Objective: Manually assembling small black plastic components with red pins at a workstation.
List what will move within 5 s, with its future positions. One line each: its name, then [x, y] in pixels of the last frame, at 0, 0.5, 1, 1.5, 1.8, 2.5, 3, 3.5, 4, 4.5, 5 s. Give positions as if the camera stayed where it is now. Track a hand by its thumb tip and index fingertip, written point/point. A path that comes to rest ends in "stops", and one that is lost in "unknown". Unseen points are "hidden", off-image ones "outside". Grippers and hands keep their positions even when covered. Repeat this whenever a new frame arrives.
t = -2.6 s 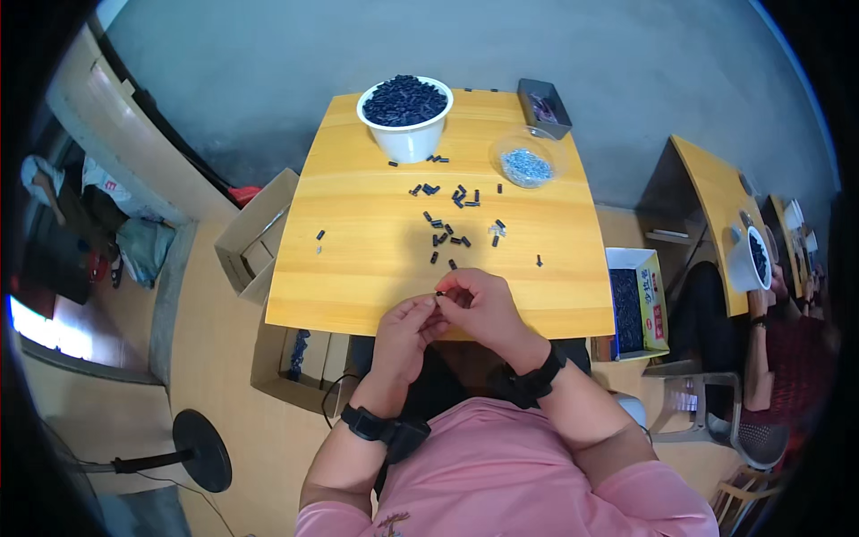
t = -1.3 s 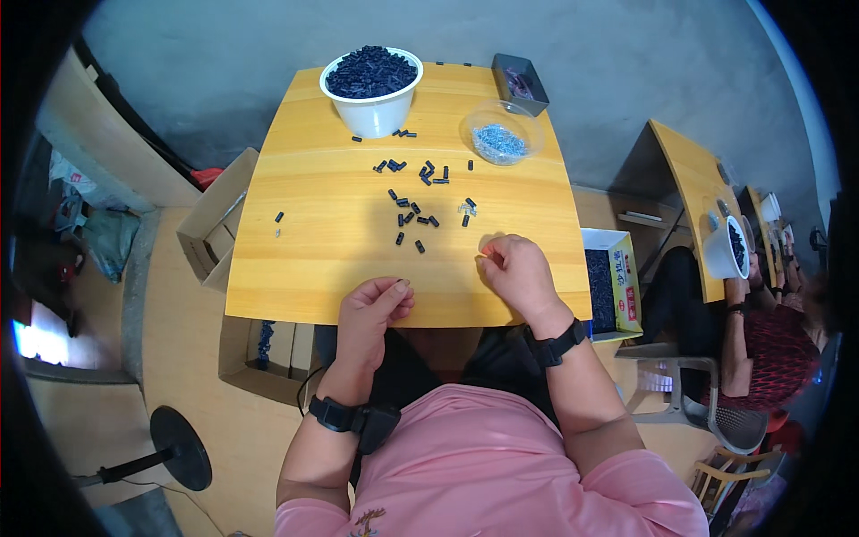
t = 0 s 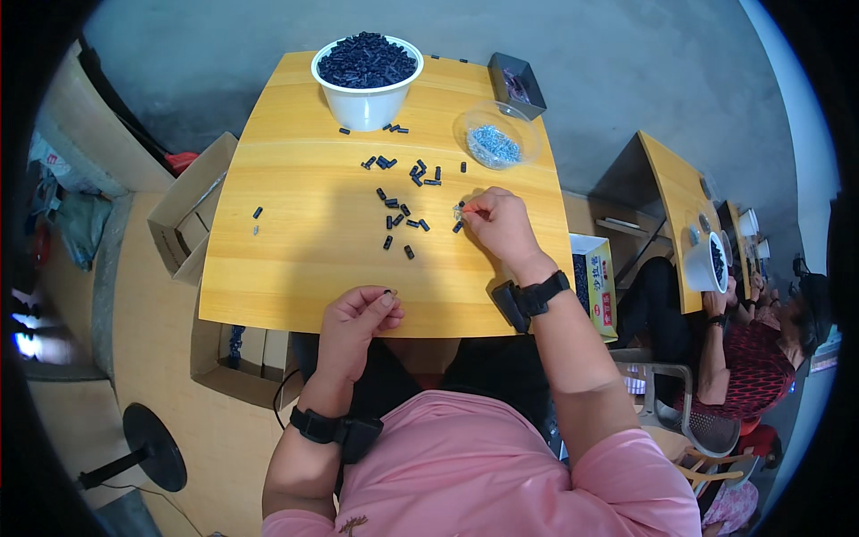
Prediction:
small black plastic component: [388, 291] [389, 292] [390, 292] [389, 291] [389, 291] [391, 291] [391, 293] [413, 302] [442, 318] stops
tiny metal spring: hidden hidden hidden hidden hidden hidden hidden [439, 292] [445, 312] [447, 325] [444, 325]
left hand: [386, 297]/[392, 292] [386, 295]/[392, 294] [388, 297]/[392, 293] [388, 297]/[392, 292] [388, 297]/[392, 293] [389, 296]/[394, 294] [389, 298]/[393, 294] [413, 309]/[414, 300] [441, 329]/[443, 316] stops
right hand: [471, 214]/[471, 213] [471, 215]/[474, 217] [468, 212]/[470, 213] [468, 215]/[469, 215] [459, 211]/[460, 212] [469, 214]/[470, 214] [444, 223]/[446, 223] [443, 296]/[445, 289] [457, 317]/[451, 312] stops

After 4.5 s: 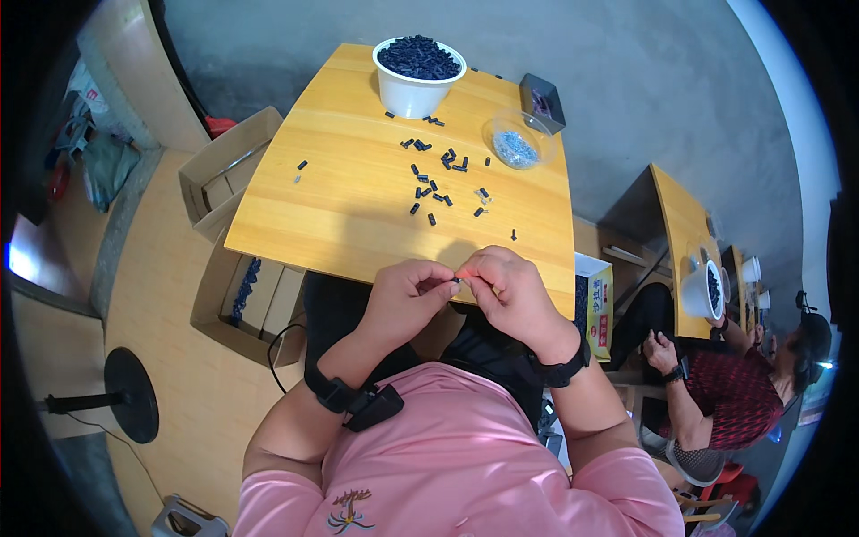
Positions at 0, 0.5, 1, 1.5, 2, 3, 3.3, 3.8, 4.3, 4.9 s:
small black plastic component: [455, 281] [453, 277] [454, 279] [444, 267] [449, 265] [426, 252] [410, 239] [401, 237] [400, 236] [423, 249]
small black plastic component: [423, 180] [423, 180] [423, 180] [423, 180] [423, 180] [423, 180] [423, 180] [423, 180] [424, 183] [432, 248]
tiny metal spring: [458, 278] [455, 277] [458, 277] [448, 262] [453, 259] [421, 243] [414, 240] [405, 237] [404, 237] hidden
left hand: [454, 287]/[453, 279] [452, 284]/[449, 276] [451, 283]/[449, 276] [441, 276]/[440, 265] [447, 274]/[445, 264] [423, 251]/[431, 254] [408, 240]/[414, 243] [398, 239]/[402, 239] [397, 239]/[401, 239] [419, 251]/[422, 248]
right hand: [472, 278]/[466, 274] [466, 276]/[462, 271] [467, 277]/[462, 272] [460, 265]/[455, 259] [462, 261]/[458, 249] [432, 261]/[432, 242] [434, 232]/[434, 220] [437, 184]/[436, 186] [436, 189]/[436, 190] [433, 256]/[433, 245]

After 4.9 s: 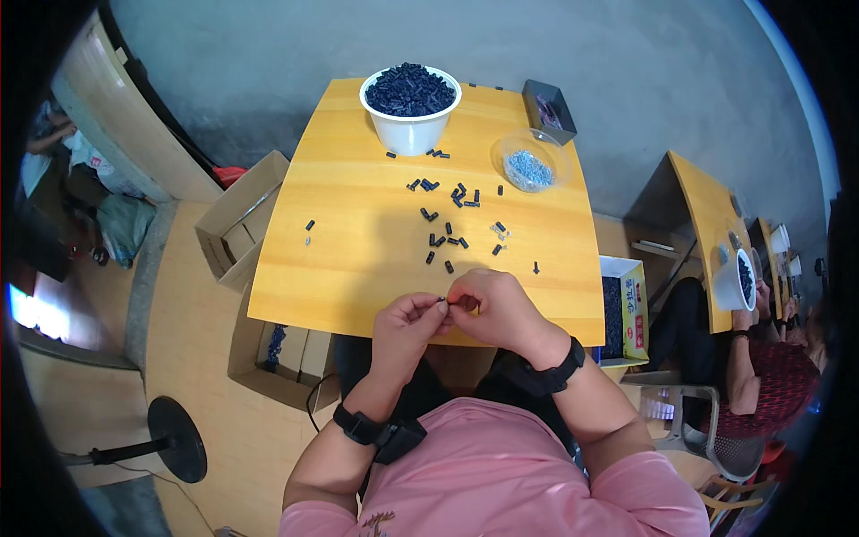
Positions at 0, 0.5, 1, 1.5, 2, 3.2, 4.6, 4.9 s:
small black plastic component: [443, 301] [445, 312] [460, 319] [460, 320] [458, 318] [458, 335] hidden hidden
small black plastic component: [451, 303] [455, 316] [466, 320] [464, 320] [460, 318] [462, 337] hidden hidden
left hand: [439, 304]/[442, 299] [442, 317]/[446, 313] [457, 327]/[460, 318] [460, 329]/[462, 320] [458, 324]/[460, 317] [455, 336]/[466, 341] [461, 347]/[470, 347] [458, 343]/[467, 340]
right hand: [454, 307]/[453, 296] [459, 317]/[456, 308] [473, 317]/[472, 309] [474, 320]/[471, 313] [469, 323]/[464, 311] [462, 350]/[463, 328] [470, 355]/[479, 344] [465, 351]/[474, 342]

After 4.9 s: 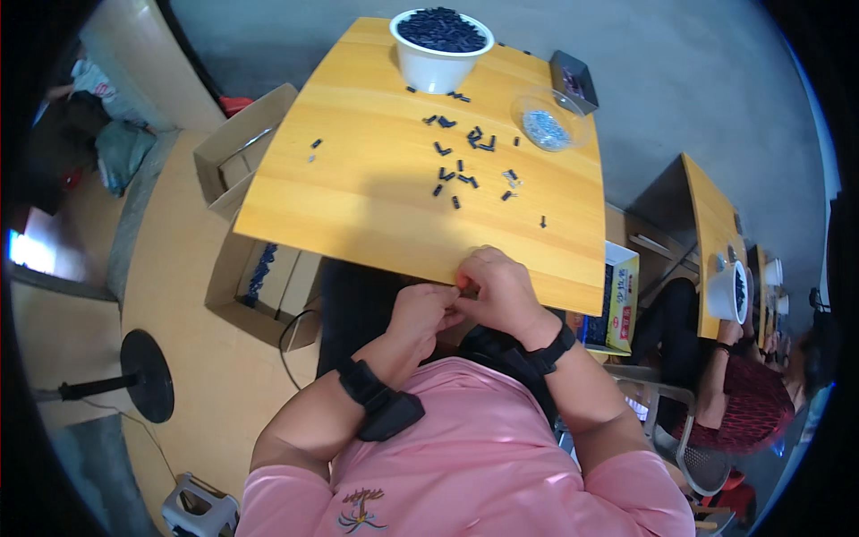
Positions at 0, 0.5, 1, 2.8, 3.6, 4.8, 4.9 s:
small black plastic component: [455, 201] [455, 201] [455, 201] [473, 220] [474, 245] stops
left hand: [455, 288]/[464, 286] [285, 270]/[296, 275] [232, 258]/[235, 249] [459, 228]/[463, 219] [472, 246]/[479, 229] [462, 247]/[468, 239] [463, 248]/[469, 240]
right hand: [462, 295]/[474, 286] [464, 290]/[479, 284] [463, 283]/[478, 282] [477, 230]/[483, 219] [482, 256]/[484, 237] stops

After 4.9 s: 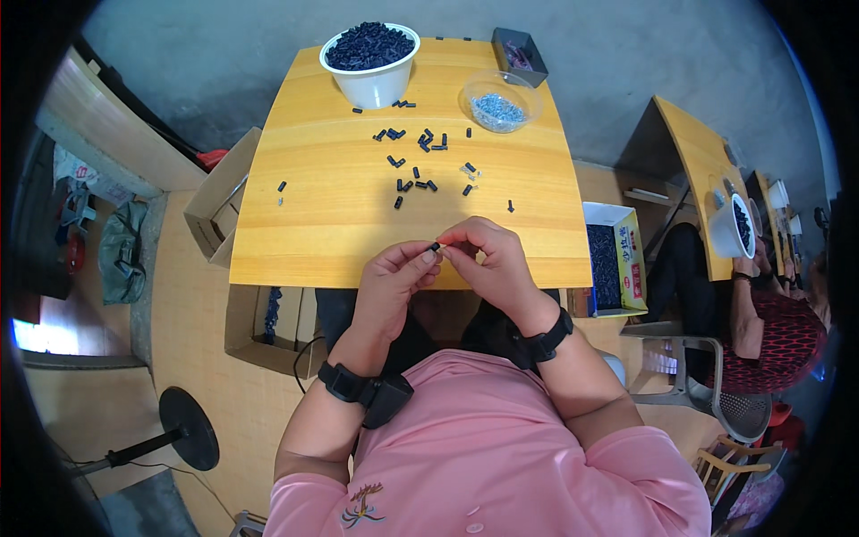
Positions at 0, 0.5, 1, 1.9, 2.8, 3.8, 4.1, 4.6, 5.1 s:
small black plastic component: [435, 247] [441, 253] [471, 243] [432, 235] [430, 237] [448, 248] [447, 249] [444, 248] [438, 248]
left hand: [426, 254]/[432, 245] [433, 252]/[436, 241] [459, 245]/[459, 234] [426, 240]/[431, 238] [424, 241]/[429, 239] [448, 255]/[451, 248] [445, 256]/[449, 250] [439, 251]/[444, 248] [436, 248]/[441, 245]
right hand: [447, 253]/[446, 241] [447, 264]/[447, 248] [475, 256]/[475, 236] [484, 192]/[483, 192] [480, 220]/[479, 213] [453, 244]/[450, 240] [456, 257]/[451, 242] [446, 260]/[443, 236] [443, 257]/[437, 239]

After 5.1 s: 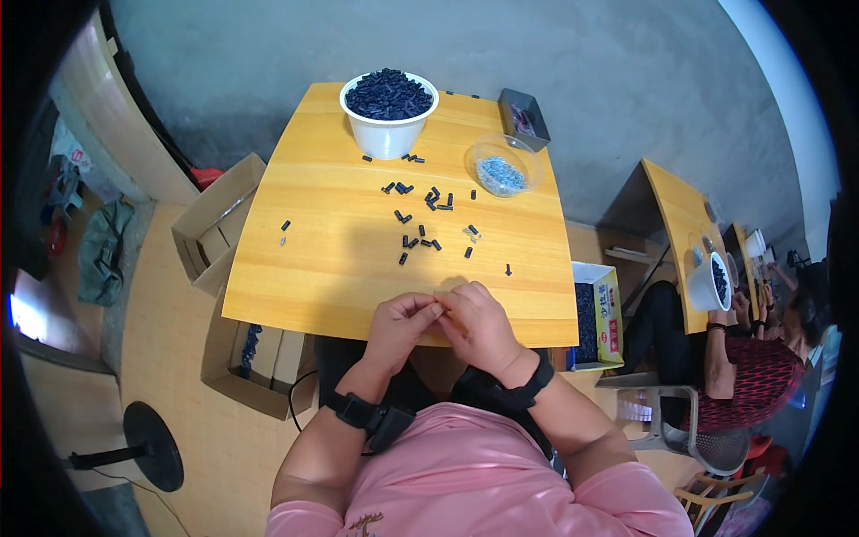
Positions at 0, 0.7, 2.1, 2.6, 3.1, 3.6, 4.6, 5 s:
small black plastic component: [440, 306] [384, 263] [384, 266] [385, 268] [385, 269] [435, 306] [444, 319] [445, 317]
black plastic component with metal spring: [389, 187] [389, 187] [389, 187] [387, 177] [425, 243] [445, 302] [448, 313] [450, 313]
left hand: [437, 305]/[441, 303] [384, 269]/[386, 264] [384, 272]/[385, 267] [386, 274]/[386, 269] [386, 275]/[386, 271] [434, 313]/[434, 304] [442, 327]/[441, 318] [444, 327]/[441, 319]
right hand: [445, 315]/[441, 297] [453, 241]/[458, 239] [433, 199]/[431, 196] [393, 195]/[394, 194] [429, 251]/[432, 250] [449, 295]/[444, 286] [451, 313]/[451, 305] [452, 313]/[452, 305]

